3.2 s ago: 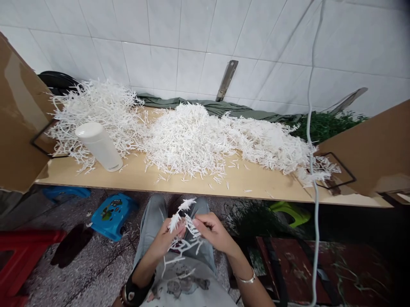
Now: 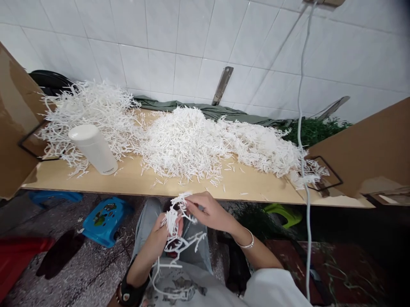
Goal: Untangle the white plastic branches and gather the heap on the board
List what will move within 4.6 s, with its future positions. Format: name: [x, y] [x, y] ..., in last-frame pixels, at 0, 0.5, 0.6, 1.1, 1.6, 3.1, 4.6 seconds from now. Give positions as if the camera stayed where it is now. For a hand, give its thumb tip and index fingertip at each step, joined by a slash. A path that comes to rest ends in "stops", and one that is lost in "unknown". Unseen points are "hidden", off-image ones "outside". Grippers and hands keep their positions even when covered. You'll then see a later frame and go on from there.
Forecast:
white plastic branch with sprigs: [177, 230] [167, 241] [168, 234] [173, 233] [165, 240] [175, 226] [164, 234]
left hand: [178, 211]/[176, 232] [167, 216]/[167, 244] [166, 210]/[167, 234] [174, 211]/[175, 230] [164, 214]/[165, 238] [178, 215]/[175, 214] [169, 216]/[164, 244]
right hand: [184, 203]/[190, 216] [236, 157]/[232, 159] [206, 165]/[204, 161] [187, 219]/[179, 214] [232, 163]/[229, 155] [182, 211]/[185, 221] [254, 152]/[252, 163]

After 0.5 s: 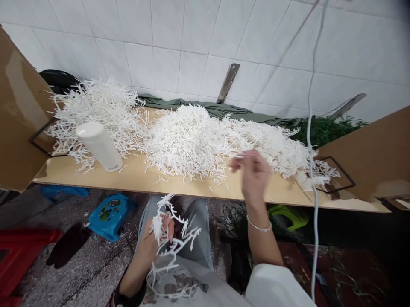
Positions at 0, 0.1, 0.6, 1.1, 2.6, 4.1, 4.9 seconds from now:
white plastic branch with sprigs: [169, 237] [170, 230] [174, 230] [166, 235] [176, 223] [166, 230] [177, 221]
left hand: [169, 213]/[168, 240] [168, 207]/[169, 230] [176, 208]/[177, 227] [166, 211]/[167, 234] [180, 212]/[177, 211] [171, 213]/[166, 240] [184, 214]/[176, 239]
right hand: [240, 155]/[236, 157] [209, 164]/[206, 159] [189, 216]/[181, 211] [235, 162]/[233, 154] [184, 209]/[187, 218] [259, 150]/[257, 161] [198, 198]/[196, 214]

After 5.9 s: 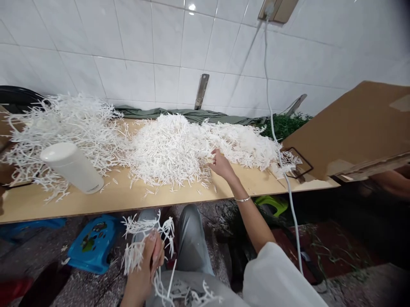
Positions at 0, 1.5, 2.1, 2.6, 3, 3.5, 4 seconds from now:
white plastic branch with sprigs: [150, 239] [183, 245] [171, 236] [172, 233] [149, 253] [163, 238] hidden
left hand: [154, 227]/[153, 256] [183, 239]/[175, 277] [168, 221]/[171, 244] [173, 225]/[175, 250] [153, 245]/[153, 277] [162, 220]/[165, 240] unknown
right hand: [207, 159]/[212, 155] [237, 185]/[225, 197] [207, 166]/[204, 166] [189, 209]/[178, 213] [289, 177]/[273, 175] [176, 234]/[178, 224] [243, 191]/[239, 210]

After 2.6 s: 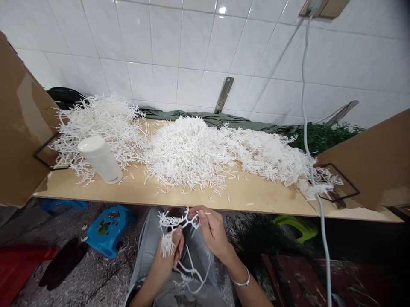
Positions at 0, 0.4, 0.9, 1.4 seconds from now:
white plastic branch with sprigs: [179, 234] [156, 248] [171, 236] hidden
left hand: [181, 226]/[180, 251] [161, 241]/[157, 271] [171, 219]/[173, 239] unknown
right hand: [199, 213]/[187, 215] [323, 198]/[301, 192] [184, 235]/[187, 226] [261, 205]/[254, 224]

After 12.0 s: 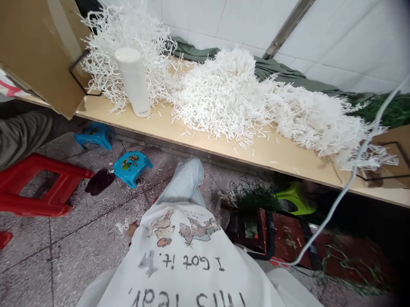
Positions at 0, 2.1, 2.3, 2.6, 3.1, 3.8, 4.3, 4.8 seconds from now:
white plastic branch with sprigs: hidden hidden hidden hidden [216, 137] [233, 148] [237, 148] [216, 150]

